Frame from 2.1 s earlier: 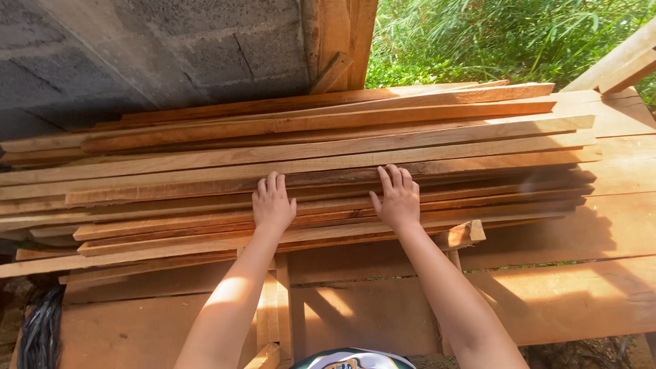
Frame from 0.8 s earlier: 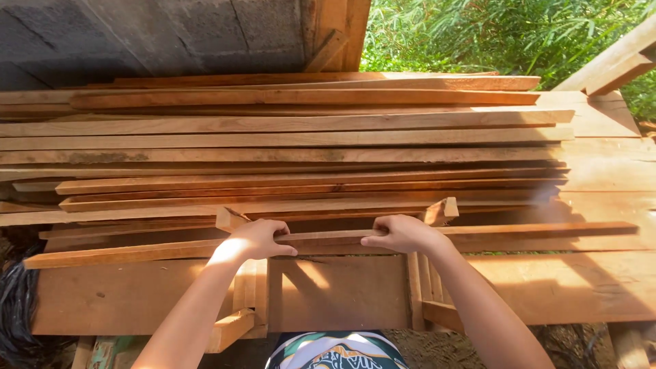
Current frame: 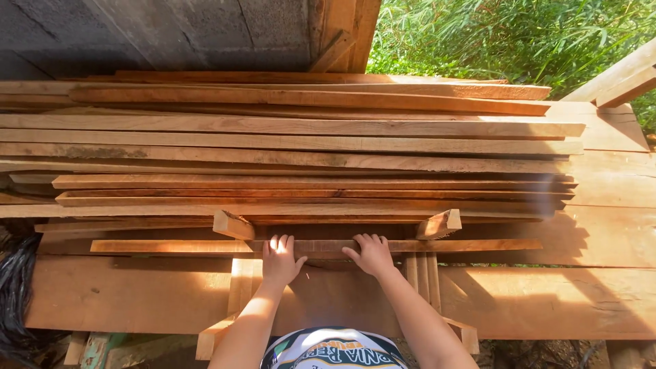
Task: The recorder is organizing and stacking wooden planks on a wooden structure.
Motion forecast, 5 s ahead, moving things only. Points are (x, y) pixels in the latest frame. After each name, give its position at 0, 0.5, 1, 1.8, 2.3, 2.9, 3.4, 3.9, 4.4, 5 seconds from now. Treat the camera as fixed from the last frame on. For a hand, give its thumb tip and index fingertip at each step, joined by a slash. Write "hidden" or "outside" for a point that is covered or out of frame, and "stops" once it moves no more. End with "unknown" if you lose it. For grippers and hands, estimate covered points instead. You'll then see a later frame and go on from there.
wooden plank with dark brown middle: (320, 246) (322, 297) (320, 310) (319, 304) (317, 303) (316, 303) (315, 302) (314, 300) (313, 304) (316, 247)
left hand: (305, 260)/(291, 239) (300, 302)/(290, 285) (297, 317)/(283, 303) (294, 315)/(282, 302) (303, 312)/(298, 297) (298, 311)/(292, 295) (298, 309)/(290, 291) (300, 307)/(290, 292) (297, 312)/(291, 295) (299, 243)/(297, 238)
right hand: (345, 248)/(355, 240) (347, 305)/(355, 296) (346, 315)/(355, 305) (351, 312)/(356, 297) (338, 314)/(345, 298) (336, 310)/(345, 298) (335, 308)/(344, 296) (335, 305)/(345, 296) (342, 313)/(345, 297) (346, 253)/(348, 240)

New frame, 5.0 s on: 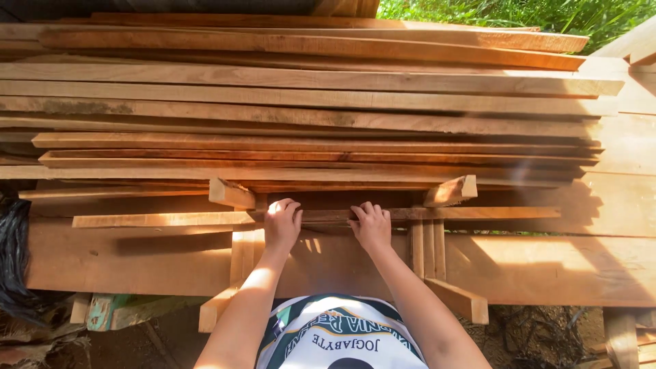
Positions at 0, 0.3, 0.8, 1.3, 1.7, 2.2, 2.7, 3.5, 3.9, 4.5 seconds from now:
tan saw-marked wooden plank: (318, 145) (318, 145) (322, 155) (341, 189) (326, 244) (321, 247) (321, 278) (321, 275) stops
left hand: (302, 212)/(300, 206) (316, 169)/(297, 144) (303, 171)/(301, 145) (312, 207)/(310, 182) (307, 255)/(305, 237) (311, 251)/(301, 238) (312, 282)/(300, 266) (313, 281)/(307, 264) (319, 278)/(305, 267) (320, 275)/(301, 262)
right hand: (350, 222)/(353, 209) (354, 172)/(369, 149) (364, 169)/(362, 145) (394, 207)/(396, 179) (357, 251)/(360, 234) (354, 245)/(359, 237) (355, 277)/(358, 267) (344, 282)/(355, 266) stops

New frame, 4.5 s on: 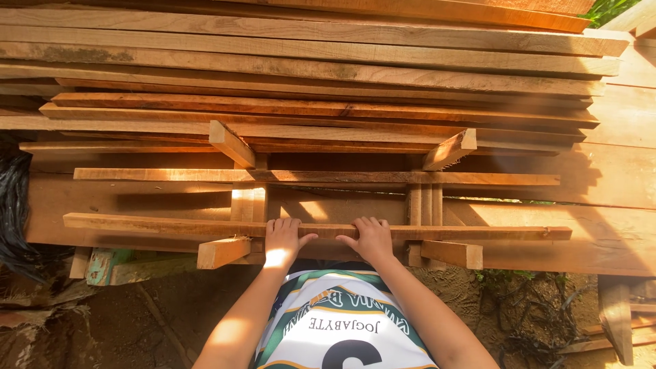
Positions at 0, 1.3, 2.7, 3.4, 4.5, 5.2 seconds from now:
orange wooden plank with dark knot: (324, 108) (324, 108) (337, 110) (339, 154) (333, 199) (332, 224)
left hand: (316, 236)/(297, 224) (313, 236)/(296, 228) (304, 121)/(299, 100) (310, 166)/(301, 148) (325, 246)/(328, 231) (323, 239)/(326, 236)
right hand: (338, 239)/(353, 227) (337, 238)/(356, 232) (367, 121)/(372, 104) (376, 165)/(392, 152) (337, 202)/(345, 193) (337, 228)/(343, 218)

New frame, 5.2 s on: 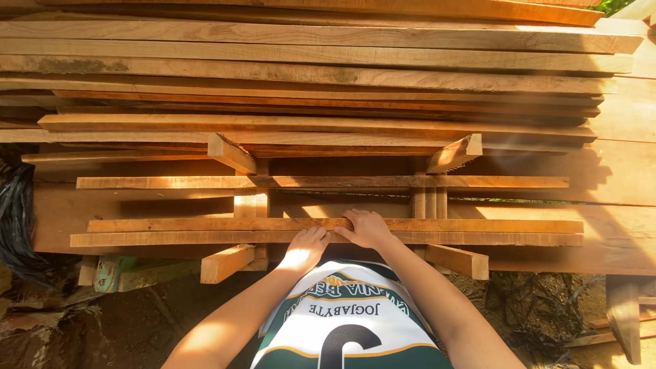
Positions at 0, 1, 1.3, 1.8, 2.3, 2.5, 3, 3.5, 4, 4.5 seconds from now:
left hand: (325, 239)/(327, 236) (322, 243)/(314, 216) (322, 245)/(315, 216) (323, 244)/(315, 215) (323, 245)/(313, 220) (324, 245)/(314, 221) (323, 243)/(313, 217) (322, 245)/(314, 212) (324, 242)/(310, 219) (313, 245)/(310, 212)
right hand: (338, 228)/(344, 219) (338, 228)/(349, 222) (336, 229)/(342, 217) (334, 228)/(342, 215) (331, 228)/(348, 222) (331, 228)/(353, 224) (334, 230)/(355, 221) (338, 233)/(351, 218) (341, 226)/(353, 221) (337, 253)/(341, 210)

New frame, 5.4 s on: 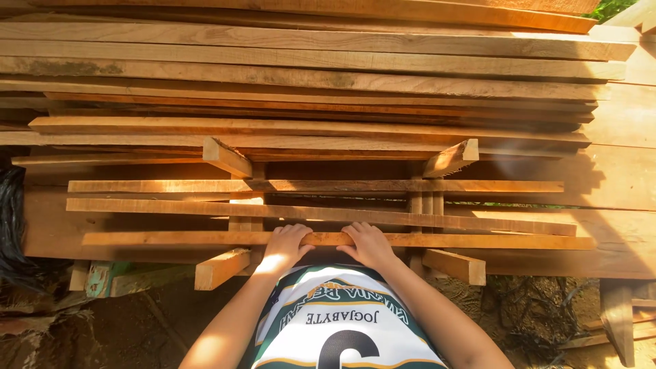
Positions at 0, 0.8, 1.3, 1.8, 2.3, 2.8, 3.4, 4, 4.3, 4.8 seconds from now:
tan saw-marked wooden plank: (322, 213) (321, 214) (323, 223) (325, 224) (333, 224) (330, 223) (330, 226) (334, 221) stops
pale yellowish wooden plank: (313, 127) (313, 127) (313, 127) (313, 127) (313, 127) (313, 127) (313, 127) (313, 127) (317, 124) (326, 118)
left hand: (312, 248)/(311, 233) (315, 246)/(320, 233) (308, 246)/(308, 216) (313, 245)/(314, 233) (311, 245)/(312, 218) (307, 247)/(307, 217) (319, 227)/(307, 221) (307, 146)/(302, 130) (302, 146)/(289, 128) (296, 129)/(295, 113)
right hand: (340, 249)/(343, 231) (338, 217)/(341, 207) (332, 234)/(345, 219) (331, 236)/(352, 216) (347, 254)/(356, 216) (351, 248)/(355, 218) (344, 219)/(351, 194) (352, 147)/(365, 121) (360, 146)/(368, 124) (363, 121)/(370, 108)

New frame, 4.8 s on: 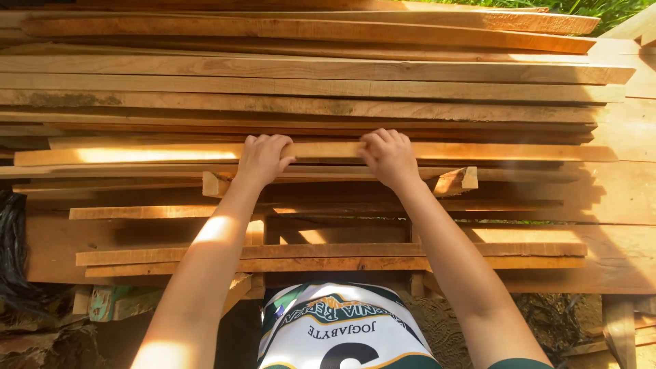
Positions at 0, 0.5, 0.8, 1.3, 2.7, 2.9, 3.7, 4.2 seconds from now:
pale yellowish wooden plank: (320, 150) (337, 160) (333, 219) (330, 228) (333, 231) (333, 233) (326, 237) (322, 238)
left hand: (290, 160)/(289, 144) (304, 172)/(299, 153) (312, 234)/(309, 215) (311, 237)/(310, 221) (319, 271)/(317, 248) (319, 270)/(317, 248) (317, 273)/(317, 243) (317, 275)/(304, 231)
right hand: (357, 151)/(364, 138) (375, 178)/(376, 151) (373, 230)/(370, 211) (356, 236)/(357, 220) (342, 236)/(350, 223) (331, 236)/(342, 225) (327, 242)/(337, 231) (324, 240)/(340, 231)

